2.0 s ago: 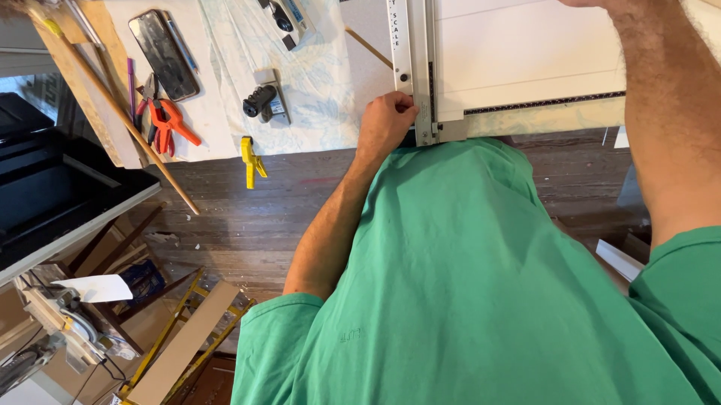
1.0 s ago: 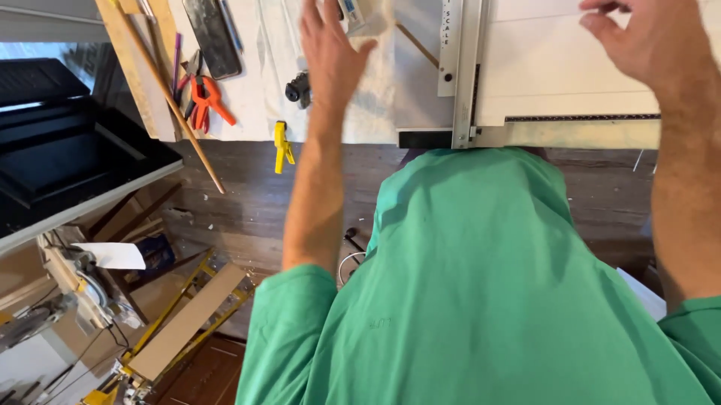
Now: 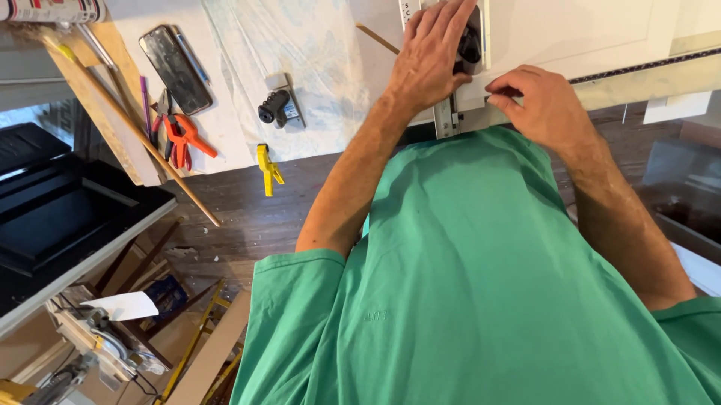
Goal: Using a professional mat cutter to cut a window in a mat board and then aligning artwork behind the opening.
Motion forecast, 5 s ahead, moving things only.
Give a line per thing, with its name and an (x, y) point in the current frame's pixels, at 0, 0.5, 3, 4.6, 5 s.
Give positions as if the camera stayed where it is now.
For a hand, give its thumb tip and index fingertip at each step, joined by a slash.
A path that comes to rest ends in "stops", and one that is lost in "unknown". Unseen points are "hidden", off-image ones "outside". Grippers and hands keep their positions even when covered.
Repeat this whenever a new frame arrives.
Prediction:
black and silver mat cutter head: (472, 42) (476, 76) (473, 73) (459, 4) (459, 2)
left hand: (472, 80)/(470, 1) (466, 133)/(473, 49) (456, 82)/(460, 39) outside outside
right hand: (492, 98)/(491, 92) (481, 119)/(481, 119) (470, 111)/(492, 118) unknown

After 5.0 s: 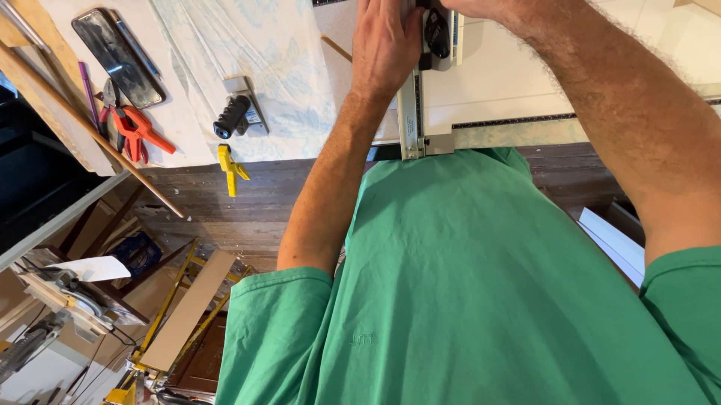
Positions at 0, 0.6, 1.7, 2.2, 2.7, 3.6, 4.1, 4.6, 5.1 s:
black and silver mat cutter head: (439, 34) (439, 35) (438, 35) (443, 41) (437, 45) (430, 128) (432, 119) (434, 112) (423, 57)
left hand: (414, 8)/outside (415, 8)/outside (413, 6)/outside (417, 3)/outside (393, 58)/(391, 32) (407, 81)/(391, 46) (409, 86)/(392, 41) (417, 93)/(398, 2) (413, 92)/outside

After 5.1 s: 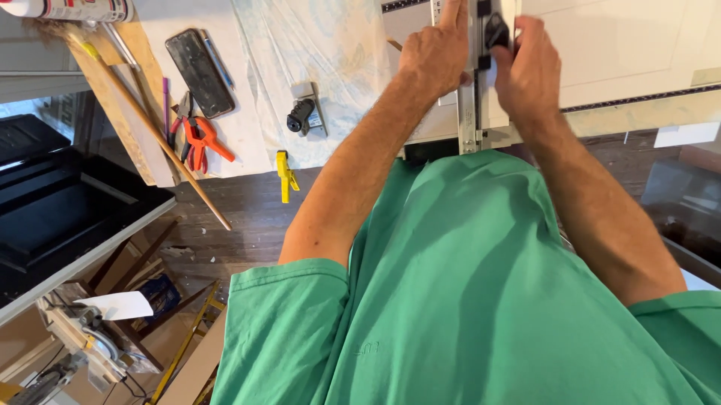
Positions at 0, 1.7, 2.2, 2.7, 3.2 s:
black and silver mat cutter head: (495, 33) (365, 68) stops
white mat board with pencil lines: (608, 47) hidden hidden (576, 23) (573, 46)
aluminum guide rail with scale: (467, 90) (435, 78) (434, 73) (450, 76) (461, 73)
left hand: (471, 84)/outside (431, 141)/(438, 131) (429, 141)/(434, 131) (446, 139)/(451, 131) (470, 132)/(473, 126)

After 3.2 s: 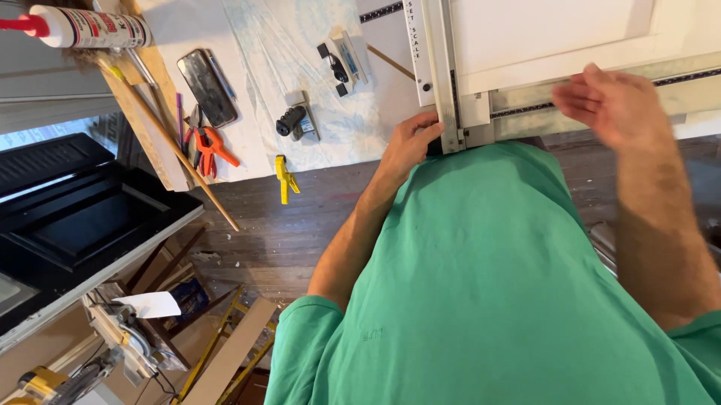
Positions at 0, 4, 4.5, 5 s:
black and silver mat cutter head: (341, 66) (341, 66) (341, 66) (373, 59)
white mat board with pencil lines: (563, 36) hidden (549, 66) (549, 66)
aluminum guide rail with scale: (435, 68) (439, 83) stops
left hand: (441, 124)/(448, 118) (445, 125)/(443, 113) (394, 104)/(387, 91) (392, 85)/(359, 32)

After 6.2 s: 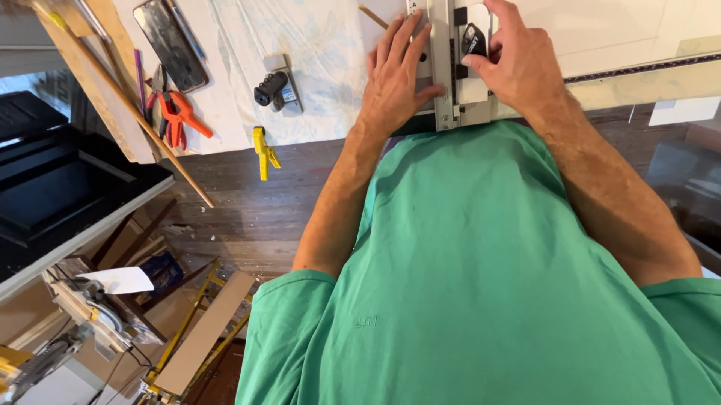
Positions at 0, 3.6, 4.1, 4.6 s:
black and silver mat cutter head: (473, 45) (477, 69) stops
white mat board with pencil lines: (591, 36) hidden (566, 38) (581, 28)
left hand: (443, 93)/(428, 29) (434, 98)/(429, 97) (440, 87)/(435, 96) (442, 88)/(439, 93)

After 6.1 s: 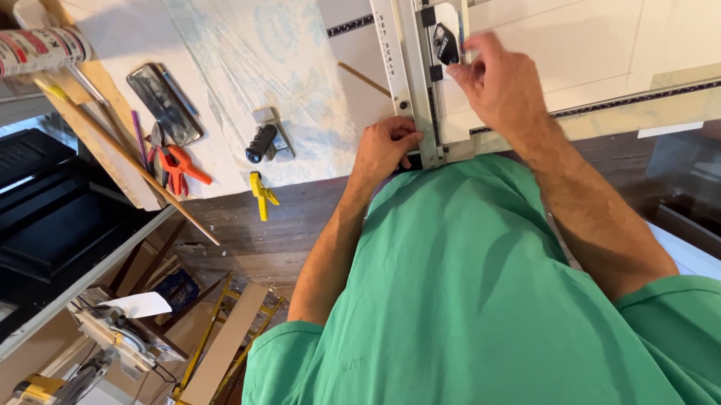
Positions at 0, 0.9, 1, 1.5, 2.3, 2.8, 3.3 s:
black and silver mat cutter head: (445, 43) (447, 125) (452, 121) (458, 118) (447, 115) (448, 109) (447, 109)
white mat board with pencil lines: (569, 47) (569, 47) (569, 47) (553, 76) (553, 64) stops
aluminum guide rail with scale: (410, 79) (410, 79) (410, 79) (417, 92) (421, 107) stops
left hand: (421, 134)/(418, 137) (419, 140)/(410, 143) (421, 140)/(413, 144) (426, 137)/(419, 141) (414, 90)/(400, 60) (415, 88)/(404, 56) (422, 88)/(406, 37)
right hand: (447, 69)/(466, 50) (440, 132)/(454, 88) (448, 137)/(459, 84) (540, 81)/(539, 85) (448, 132)/(452, 81) (439, 135)/(456, 86) (437, 127)/(461, 79)

